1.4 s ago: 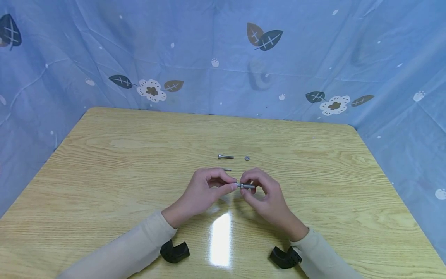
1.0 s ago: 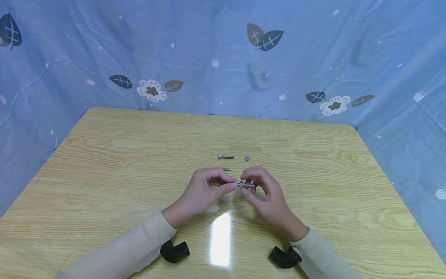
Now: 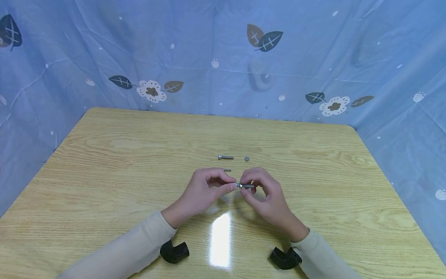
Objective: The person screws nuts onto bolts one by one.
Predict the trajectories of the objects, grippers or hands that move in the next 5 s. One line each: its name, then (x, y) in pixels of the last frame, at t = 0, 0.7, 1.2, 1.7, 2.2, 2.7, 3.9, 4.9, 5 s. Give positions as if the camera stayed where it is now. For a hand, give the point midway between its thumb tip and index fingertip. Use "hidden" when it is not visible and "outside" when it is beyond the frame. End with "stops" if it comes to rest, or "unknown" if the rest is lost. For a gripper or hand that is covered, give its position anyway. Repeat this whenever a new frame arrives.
silver hex nut: (241, 186) (241, 185) (241, 186) (241, 185) (241, 185) (241, 186) (239, 184) (234, 177) (233, 178)

